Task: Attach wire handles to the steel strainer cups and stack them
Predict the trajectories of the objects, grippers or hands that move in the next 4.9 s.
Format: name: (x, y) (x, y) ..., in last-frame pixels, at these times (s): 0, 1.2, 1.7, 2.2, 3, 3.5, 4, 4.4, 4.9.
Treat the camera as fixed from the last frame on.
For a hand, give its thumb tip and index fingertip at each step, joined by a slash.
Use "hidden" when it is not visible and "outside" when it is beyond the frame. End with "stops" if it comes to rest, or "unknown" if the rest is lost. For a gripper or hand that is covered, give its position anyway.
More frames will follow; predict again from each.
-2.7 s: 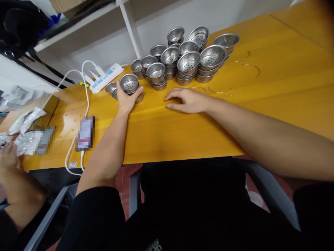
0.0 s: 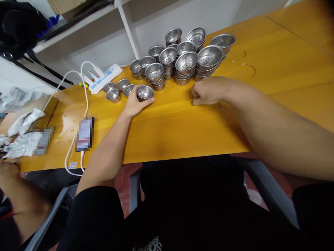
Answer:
steel strainer cup: (145, 93) (145, 91) (146, 88) (153, 92) (161, 95) (157, 95) (160, 96) (160, 96) (158, 94)
curved wire handle: (190, 100) (185, 106) (174, 92) (171, 86) (170, 89) (166, 93) (165, 94) (165, 94) (165, 91)
left hand: (154, 102)/(144, 88) (155, 101)/(145, 82) (155, 99)/(144, 79) (164, 105)/(153, 83) (173, 107)/(160, 86) (164, 102)/(161, 89) (168, 106)/(163, 86) (166, 107)/(162, 87) (163, 107)/(157, 85)
right hand: (193, 103)/(197, 101) (188, 109)/(193, 106) (183, 97)/(172, 94) (163, 85)/(165, 88) (162, 89)/(163, 91) (165, 99)/(166, 95) (164, 99)/(169, 95) (162, 100)/(168, 95) (164, 97)/(165, 92)

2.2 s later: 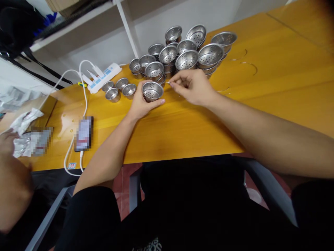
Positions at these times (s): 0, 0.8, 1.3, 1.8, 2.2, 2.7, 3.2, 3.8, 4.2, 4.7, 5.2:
steel strainer cup: (152, 91) (161, 94) (157, 95) (160, 95) (160, 95) (158, 93) (158, 94) (161, 95) stops
curved wire handle: (171, 85) (170, 88) (166, 93) (165, 93) (165, 93) (165, 90) (161, 92) (164, 95) stops
left hand: (164, 104)/(152, 82) (173, 106)/(159, 85) (164, 102)/(160, 88) (168, 105)/(162, 86) (166, 107)/(162, 86) (163, 106)/(157, 84) (166, 105)/(158, 83) (166, 107)/(160, 87) (166, 108)/(160, 88) (165, 108)/(160, 90) (164, 108)/(160, 89)
right hand: (163, 84)/(165, 87) (162, 88)/(163, 90) (166, 98)/(167, 94) (164, 99)/(169, 94) (162, 100)/(169, 95) (164, 96)/(165, 91) (165, 99)/(160, 97) (168, 99)/(162, 99) (168, 100)/(161, 101) (165, 99)/(161, 102) (167, 103)/(161, 103)

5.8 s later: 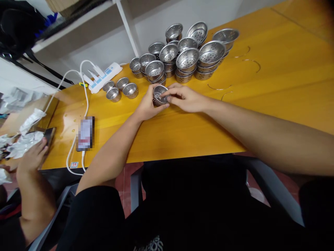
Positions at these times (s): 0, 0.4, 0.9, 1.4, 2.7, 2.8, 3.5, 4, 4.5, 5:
steel strainer cup: (161, 96) (156, 94) (143, 89) (151, 85) (151, 81) stops
steel strainer cup: (130, 91) (130, 91) (130, 91) (130, 91) (130, 91) (130, 91) (131, 90) (136, 86) (145, 88) (144, 88)
curved wire handle: (219, 89) (219, 89) (219, 89) (219, 89) (219, 89) (219, 89) (207, 93) (200, 96) (195, 97) (189, 95)
left hand: (168, 106)/(161, 87) (167, 104)/(158, 88) (148, 95)/(138, 84) (153, 91)/(141, 80) (151, 89)/(145, 89) (144, 85)/(134, 80) (136, 95)/(133, 94) (149, 92)/(131, 72) (154, 100)/(140, 77) (155, 99)/(141, 79)
right hand: (164, 101)/(158, 99) (164, 106)/(160, 100) (165, 104)/(163, 101) (164, 105)/(161, 100) (165, 103)/(162, 98) (167, 103)/(163, 98) (208, 90)/(209, 93) (207, 96)/(202, 98) (204, 99)/(206, 102) (195, 101)/(198, 98)

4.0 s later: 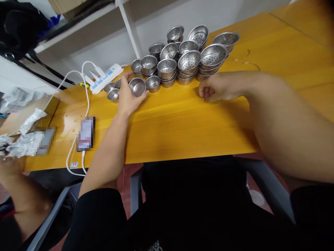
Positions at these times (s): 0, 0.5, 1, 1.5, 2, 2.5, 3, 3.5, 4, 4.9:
steel strainer cup: (137, 87) (146, 89) (144, 90) (147, 89) (158, 93) (163, 96) (161, 96) (163, 96) (160, 95) (160, 94)
curved wire handle: (201, 98) (196, 99) (190, 97) (178, 84) (172, 87) (172, 89) (168, 90) (168, 94) (166, 91) (161, 94)
left hand: (150, 93)/(133, 74) (155, 101)/(141, 78) (156, 100)/(143, 80) (159, 100)/(148, 78) (169, 103)/(158, 83) (175, 108)/(163, 87) (173, 104)/(163, 89) (172, 108)/(166, 90) (169, 107)/(163, 85) (166, 108)/(159, 83)
right hand: (208, 98)/(202, 100) (204, 101)/(207, 104) (195, 103)/(198, 100) (177, 88)/(181, 88) (164, 89)/(169, 90) (163, 92)/(168, 93) (161, 88)/(164, 91) (166, 101)/(171, 94) (162, 95)/(165, 89) (168, 101)/(158, 99)

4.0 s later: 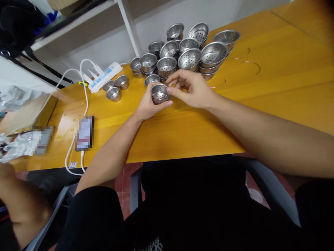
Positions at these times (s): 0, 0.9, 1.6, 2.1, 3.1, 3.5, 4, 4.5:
steel strainer cup: (160, 93) (160, 93) (149, 84) (139, 80) (145, 84) stops
steel strainer cup: (122, 82) (122, 82) (122, 82) (122, 82) (122, 82) (122, 82) (126, 84) (130, 89)
left hand: (169, 106)/(163, 84) (165, 107)/(159, 82) (157, 90)/(148, 79) (147, 87)/(136, 74) (151, 93)/(141, 75) (143, 89)/(133, 76) (135, 92)/(131, 83) (138, 91)/(130, 86)
right hand: (162, 94)/(165, 88) (168, 100)/(158, 98) (164, 107)/(155, 94) (165, 106)/(159, 97) (166, 107)/(160, 99) (167, 106)/(161, 99) (167, 106)/(162, 99) (169, 105)/(164, 101)

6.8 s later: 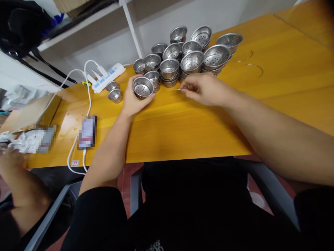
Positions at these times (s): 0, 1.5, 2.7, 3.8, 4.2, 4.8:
steel strainer cup: (143, 88) (166, 94) (167, 95) (165, 93) (163, 92) (141, 73)
curved wire handle: (177, 90) (175, 88) (172, 93) (171, 88) (166, 92) hidden
left hand: (159, 94)/(146, 76) (172, 106)/(166, 83) (175, 107)/(170, 88) (171, 106)/(166, 83) (169, 105)/(165, 80) (147, 82)/(134, 68)
right hand: (178, 93)/(177, 93) (169, 92)/(171, 91) (165, 101)/(174, 97) (168, 94)/(169, 89) (167, 103)/(166, 99) (170, 95)/(165, 88)

